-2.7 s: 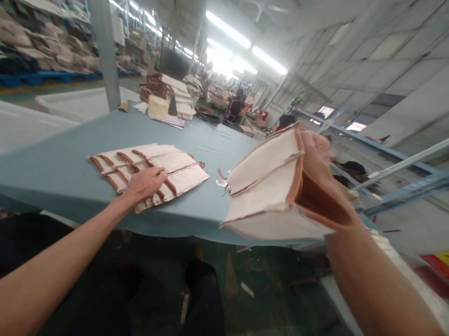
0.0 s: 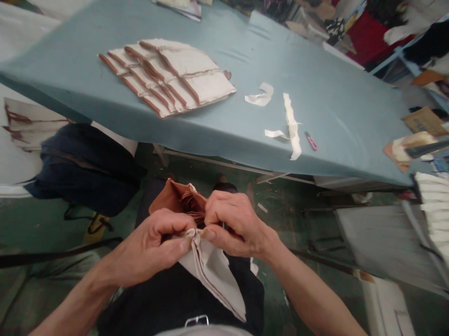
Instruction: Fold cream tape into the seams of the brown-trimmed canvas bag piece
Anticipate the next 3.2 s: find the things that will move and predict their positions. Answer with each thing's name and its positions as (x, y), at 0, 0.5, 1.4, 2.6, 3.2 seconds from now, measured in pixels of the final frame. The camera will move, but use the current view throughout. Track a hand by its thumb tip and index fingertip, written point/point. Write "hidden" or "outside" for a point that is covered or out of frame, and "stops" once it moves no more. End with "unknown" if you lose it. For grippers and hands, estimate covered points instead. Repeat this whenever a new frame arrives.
brown-trimmed canvas bag piece: (202, 250) (203, 248) (184, 212) (197, 219) (207, 228)
left hand: (198, 243)/(172, 254) (193, 234)/(176, 257) (190, 214)/(190, 235) (200, 223)/(202, 231) (208, 215)/(204, 229)
right hand: (200, 233)/(215, 239) (190, 222)/(215, 228) (195, 225)/(192, 230) (196, 233)/(202, 228) (210, 221)/(208, 225)

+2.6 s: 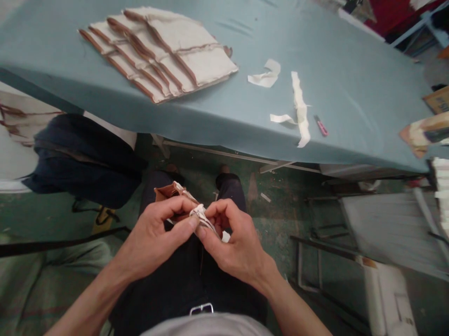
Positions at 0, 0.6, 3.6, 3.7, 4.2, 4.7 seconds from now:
brown-trimmed canvas bag piece: (196, 213) (208, 223) (209, 187) (211, 194) (195, 217) (190, 224)
pink thread snips: (321, 125) (321, 125) (340, 129) (323, 139) (228, 210) (224, 219)
left hand: (200, 217)/(203, 226) (208, 208)/(205, 223) (218, 174)/(214, 187) (219, 178)/(214, 188) (209, 209)/(209, 213) (204, 212)/(206, 218)
right hand: (196, 228)/(203, 222) (212, 214)/(209, 219) (330, 124)/(326, 135) (317, 137)/(314, 145) (222, 210)/(222, 217) (219, 214)/(219, 221)

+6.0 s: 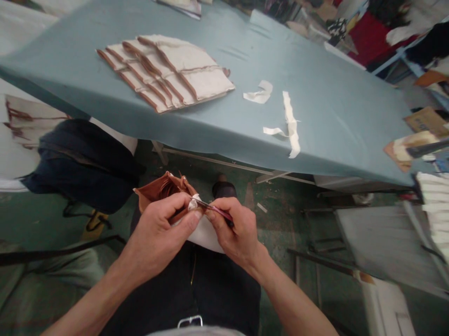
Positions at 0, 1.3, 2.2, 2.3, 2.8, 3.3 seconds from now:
brown-trimmed canvas bag piece: (191, 215) (203, 205) (192, 198) (192, 202) (194, 224) (195, 226)
pink thread snips: (216, 210) (247, 120) (249, 116) stops
left hand: (198, 209)/(200, 222) (206, 195)/(206, 204) (197, 201)/(193, 215) (197, 204)/(192, 219) (193, 210)/(182, 233) (193, 212)/(189, 238)
right hand: (208, 211)/(206, 214) (253, 124)/(248, 123) (189, 209)/(188, 182) (189, 210)/(186, 186) (192, 215)/(198, 211) (201, 207)/(204, 213)

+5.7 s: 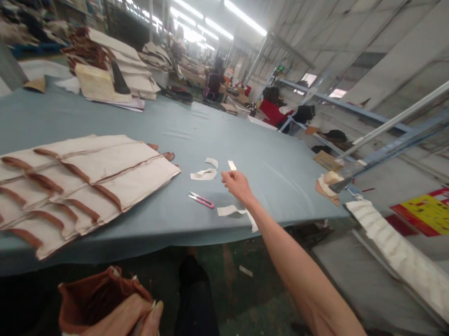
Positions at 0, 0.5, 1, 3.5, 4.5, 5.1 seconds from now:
brown-trimmed canvas bag piece: hidden hidden (133, 287) outside hidden outside
wide cream tape strip: (203, 175) (203, 175) (203, 175) outside outside outside
curled cream tape strip: (212, 163) (213, 163) (208, 171) (205, 184) stops
right hand: (221, 173)/(222, 180) (213, 166)/(217, 167) (210, 159)/(211, 155) (179, 233)/(185, 256) outside outside

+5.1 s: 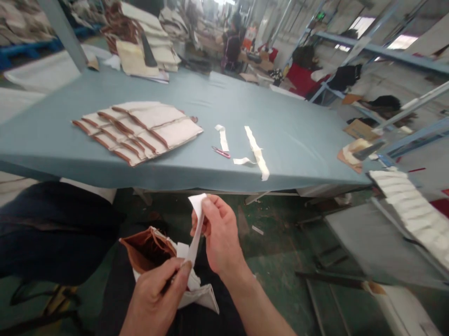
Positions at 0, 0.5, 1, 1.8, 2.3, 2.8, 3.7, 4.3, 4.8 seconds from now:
brown-trimmed canvas bag piece: (163, 264) (153, 271) (171, 284) (153, 274) (158, 279) (169, 286) (159, 287) (162, 275) (165, 269)
wide cream tape strip: (196, 229) (178, 247) (178, 260) (176, 267) (177, 260) (185, 252) (183, 259) (196, 252) (184, 306)
left hand: (188, 263)/(189, 288) (176, 269)/(182, 254) (180, 254)/(180, 266) (174, 253)/(174, 270) (158, 250)/(176, 266) (161, 251)/(187, 249) (168, 281)/(157, 291) (160, 270)/(169, 283) (161, 254)/(169, 281)
right hand: (198, 196)/(200, 208) (184, 233)/(184, 240) (173, 249)/(182, 257) (169, 268)/(165, 258) (180, 269)/(170, 255) (180, 253)/(176, 244) (187, 249)/(185, 262) (190, 247)/(194, 257) (171, 296)/(177, 318)

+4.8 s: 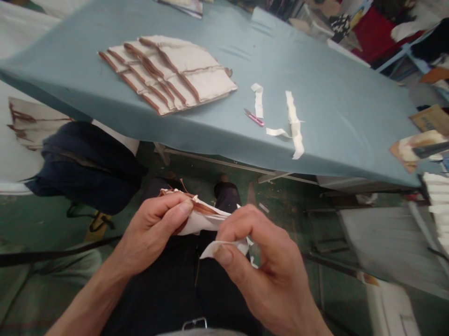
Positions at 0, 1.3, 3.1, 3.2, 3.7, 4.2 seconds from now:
brown-trimmed canvas bag piece: (196, 215) (188, 217) (184, 215) (185, 214) (181, 201) (176, 204)
wide cream tape strip: (223, 248) (208, 212) (204, 211) (205, 211) (209, 211) (209, 233)
left hand: (194, 200)/(198, 225) (190, 201)/(179, 228) (185, 203)/(186, 221) (191, 208)/(197, 216) (196, 208)/(201, 217) (191, 216)/(197, 229)
right hand: (210, 237)/(215, 256) (200, 204)/(203, 212) (200, 202)/(200, 210) (201, 201)/(201, 210) (202, 203)/(206, 212) (188, 212)/(205, 222)

